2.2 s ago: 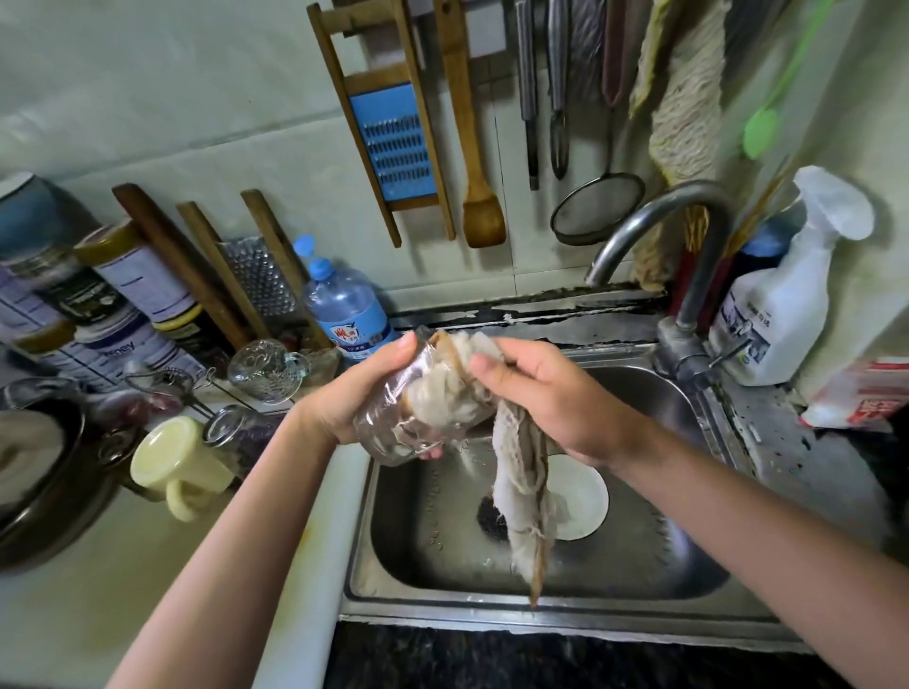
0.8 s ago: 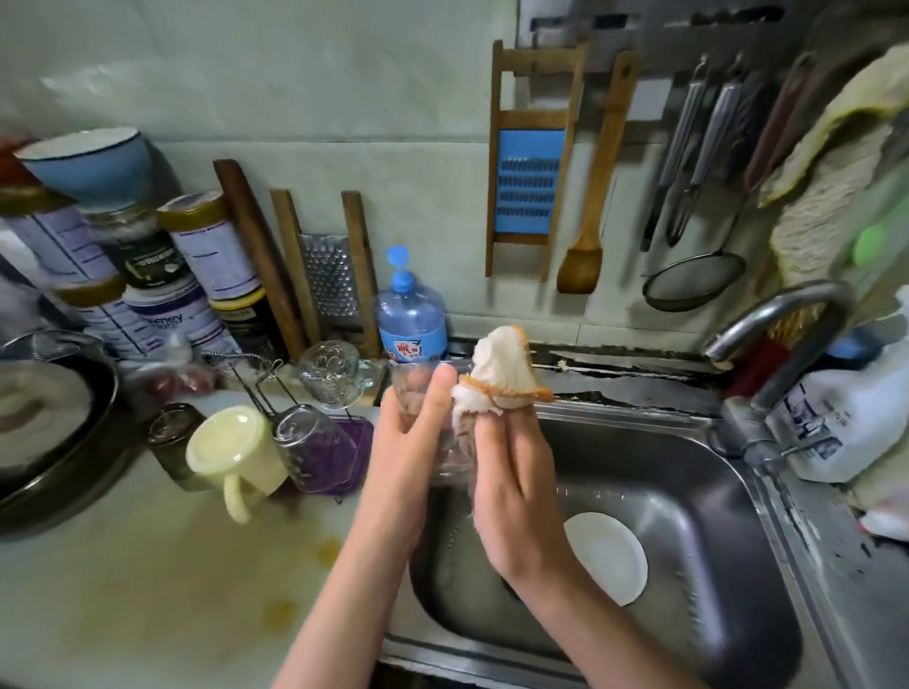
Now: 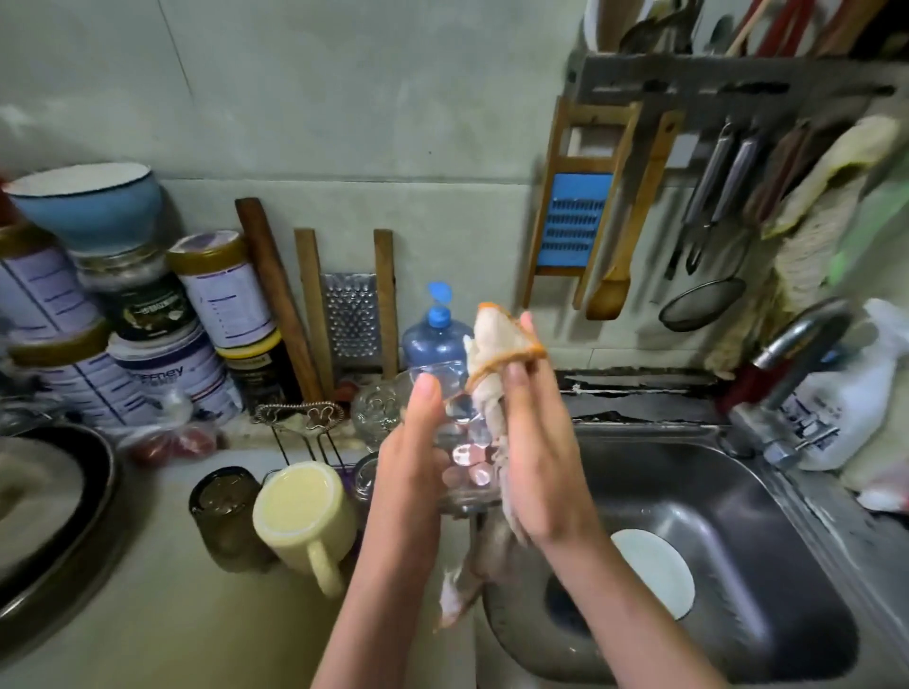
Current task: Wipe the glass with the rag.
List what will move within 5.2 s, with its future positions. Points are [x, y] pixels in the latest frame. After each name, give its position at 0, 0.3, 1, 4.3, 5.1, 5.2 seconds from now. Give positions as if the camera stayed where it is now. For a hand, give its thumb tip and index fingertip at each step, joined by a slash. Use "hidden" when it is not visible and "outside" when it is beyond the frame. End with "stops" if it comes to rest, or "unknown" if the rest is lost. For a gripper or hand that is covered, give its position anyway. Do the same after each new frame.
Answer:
clear dimpled drinking glass: [457, 438] [442, 408] [402, 389] [425, 435] [417, 439] [407, 443]
beige rag with orange trim: [494, 412] [502, 383] [490, 390] [525, 425] [454, 355] [441, 371]
left hand: [444, 389]/[498, 403] [425, 347]/[460, 369] [424, 373]/[426, 373] [441, 426]/[462, 382] [469, 480]/[437, 377] [455, 470]/[432, 374]
right hand: [505, 360]/[489, 314] [476, 402]/[463, 361] [403, 428]/[392, 380] [466, 262]/[382, 321] [383, 368]/[351, 360] [371, 397]/[335, 371]

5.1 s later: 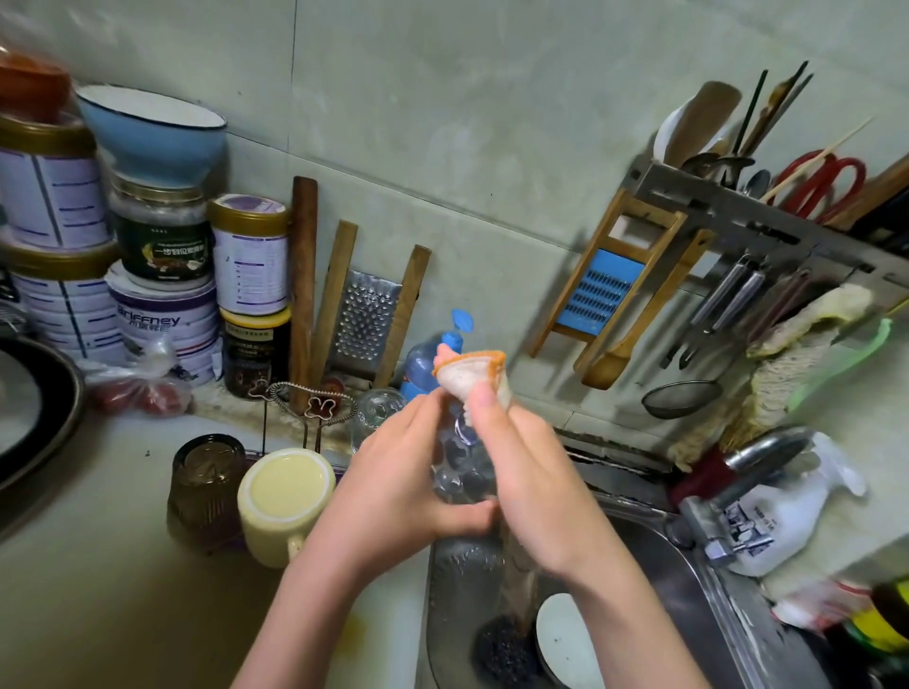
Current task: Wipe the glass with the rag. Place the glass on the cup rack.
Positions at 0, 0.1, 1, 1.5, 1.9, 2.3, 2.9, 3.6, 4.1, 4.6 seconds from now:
clear dimpled drinking glass: [462, 455] [450, 456] [452, 406] [432, 384] [348, 403] [270, 450] [292, 435] [330, 334] [317, 386] [322, 419]
beige rag with orange trim: [476, 384] [461, 395] [501, 435] [470, 539] [463, 534] [349, 630] [355, 673] stops
left hand: [507, 506]/[492, 401] [498, 493]/[482, 397] [517, 423]/[455, 359] [472, 401]/[415, 350] [384, 391]/[336, 371] [292, 417]/[280, 436] [295, 393]/[306, 406] [288, 377]/[278, 361] [282, 381]/[285, 391] [279, 380]/[285, 392]
right hand: [473, 381]/[426, 364] [462, 404]/[416, 370] [542, 369]/[480, 351] [485, 406]/[441, 399] [477, 432]/[428, 430] [358, 509]/[331, 561] [332, 508]/[354, 413] [347, 309]/[346, 333] [309, 368]/[304, 376] [313, 407]/[312, 412]

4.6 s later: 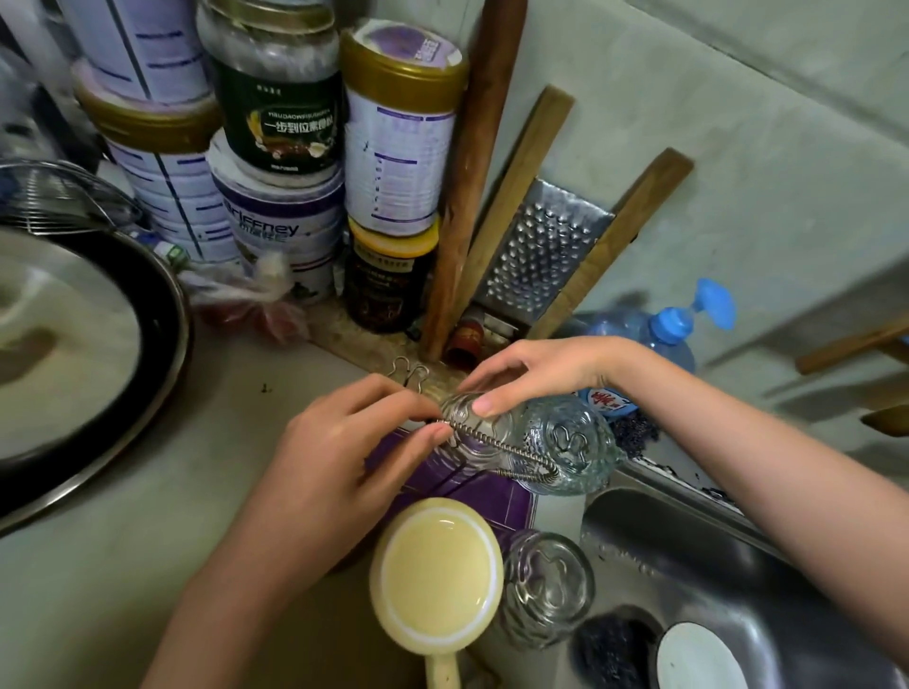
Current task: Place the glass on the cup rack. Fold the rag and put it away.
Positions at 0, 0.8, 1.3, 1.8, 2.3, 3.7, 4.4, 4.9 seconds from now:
left hand: [444, 422]/[444, 421] [445, 528]/[429, 469] outside outside outside outside outside outside
right hand: [467, 415]/[455, 394] [668, 442]/[638, 436] outside outside outside outside outside outside

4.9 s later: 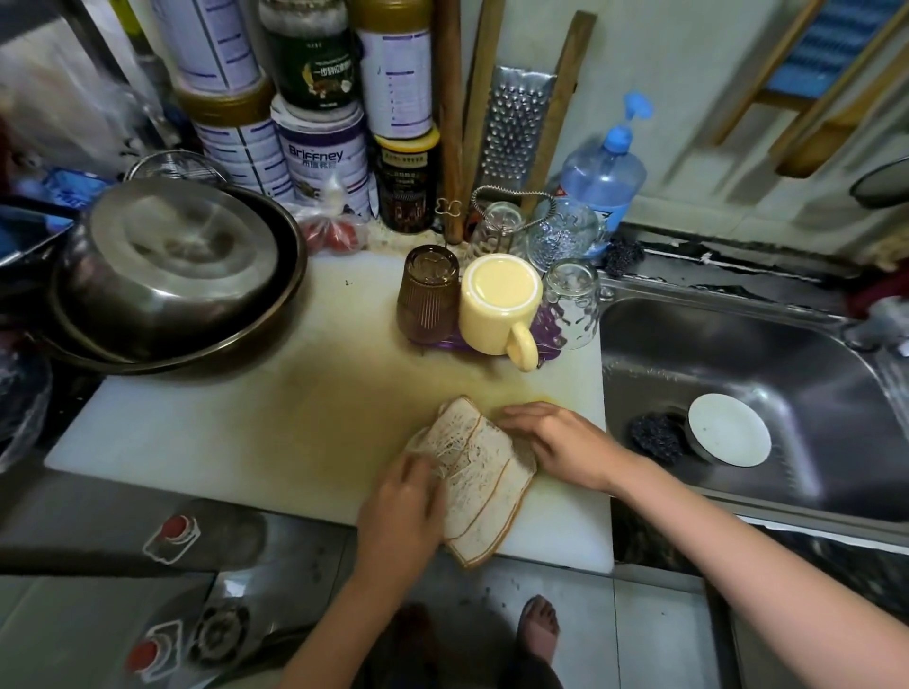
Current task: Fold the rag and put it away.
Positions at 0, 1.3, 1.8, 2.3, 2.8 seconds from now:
beige rag with orange trim: [476, 476] [465, 478] [461, 484] [523, 456] [539, 439]
left hand: [450, 485]/[436, 468] [431, 530]/[431, 509] [425, 504]/[402, 495] [480, 444]/[462, 433] [502, 440]/[505, 417]
right hand: [531, 434]/[494, 415] [522, 481]/[515, 463] [493, 466]/[490, 435] [555, 449]/[574, 435] [576, 446]/[581, 420]

